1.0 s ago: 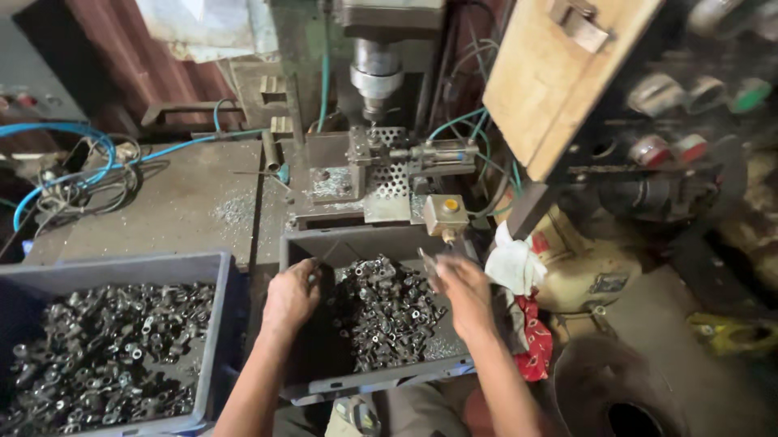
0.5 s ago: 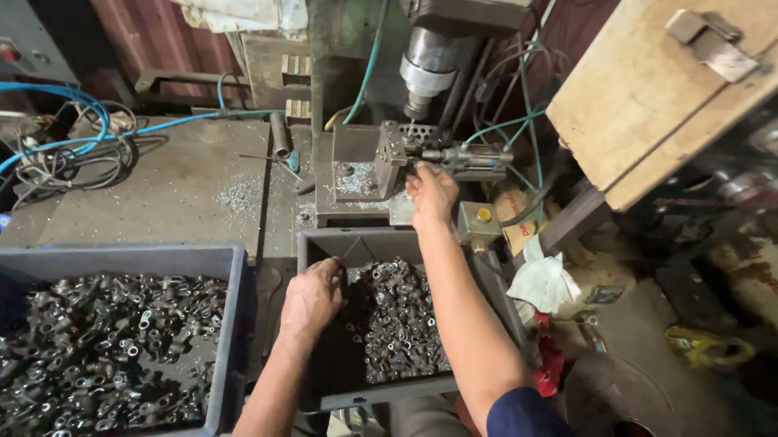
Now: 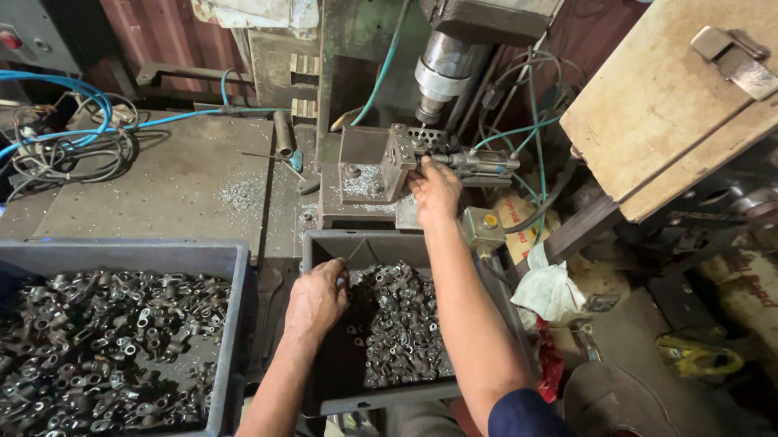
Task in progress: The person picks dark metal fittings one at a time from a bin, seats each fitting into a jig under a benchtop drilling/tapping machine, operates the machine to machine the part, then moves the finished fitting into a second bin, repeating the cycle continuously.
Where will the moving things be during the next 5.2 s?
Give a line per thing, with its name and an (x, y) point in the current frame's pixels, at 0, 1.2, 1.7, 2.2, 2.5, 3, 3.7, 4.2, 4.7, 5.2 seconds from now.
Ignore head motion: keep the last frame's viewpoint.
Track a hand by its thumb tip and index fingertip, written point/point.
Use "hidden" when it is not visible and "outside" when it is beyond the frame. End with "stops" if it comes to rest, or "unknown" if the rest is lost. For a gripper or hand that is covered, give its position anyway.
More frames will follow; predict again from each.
thin metal rod: (356, 251) (262, 253) (182, 299) (178, 300) (173, 302) (126, 292) (403, 302) (395, 298) (375, 279) (402, 162)
dark metal fitting: hidden hidden hidden hidden hidden hidden (446, 332) (452, 332) (498, 302) (483, 308)
left hand: (340, 282)/(343, 260) (253, 280)/(257, 262) (187, 341)/(183, 344) (190, 343)/(184, 343) (190, 349)/(186, 345) (172, 339)/(160, 336) (422, 331)/(427, 336) (396, 347)/(402, 333) (366, 335)/(368, 287) (381, 178)/(385, 167)
right hand: (426, 160)/(426, 160) (435, 337)/(447, 315) (433, 342)/(448, 313) (437, 339)/(452, 311) (440, 338)/(455, 309) (436, 338)/(451, 311) (441, 339)/(439, 317) (450, 330)/(449, 317) (482, 311)/(492, 296) (476, 322)/(480, 311)

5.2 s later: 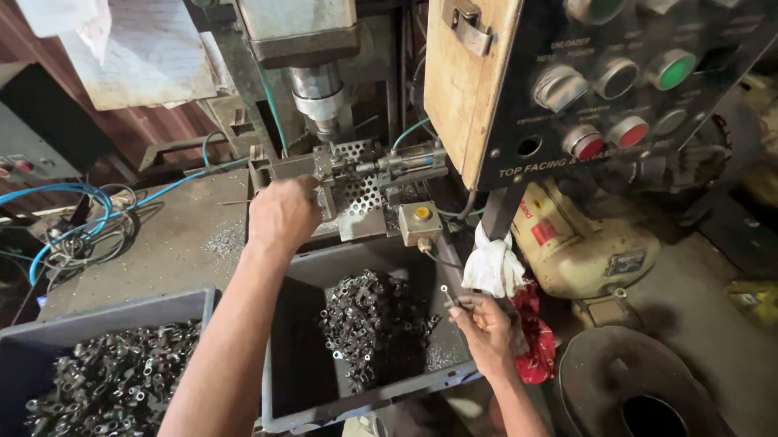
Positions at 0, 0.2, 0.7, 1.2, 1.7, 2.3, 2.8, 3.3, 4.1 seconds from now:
thin metal rod: (328, 180) (341, 177) (321, 268) (321, 269) (323, 269) (322, 267) (322, 267) (318, 260) (170, 321)
dark metal fitting: (450, 297) (444, 301) (443, 296) (367, 199) (383, 194) (367, 174) (354, 167) stops
left hand: (311, 200)/(315, 188) (322, 191)/(320, 191) (304, 293)/(307, 280) (310, 301)/(311, 281) (312, 299)/(313, 279) (312, 299)/(313, 280) (312, 297)/(312, 279) (310, 295)/(313, 273) (185, 355)/(189, 365)
right hand: (455, 312)/(458, 300) (456, 314)/(455, 302) (457, 304)/(455, 293) (378, 193)/(378, 194) (396, 194)/(399, 191) (374, 170)/(376, 169) (426, 222)/(432, 199) (410, 324)/(421, 289) (415, 329)/(420, 303)

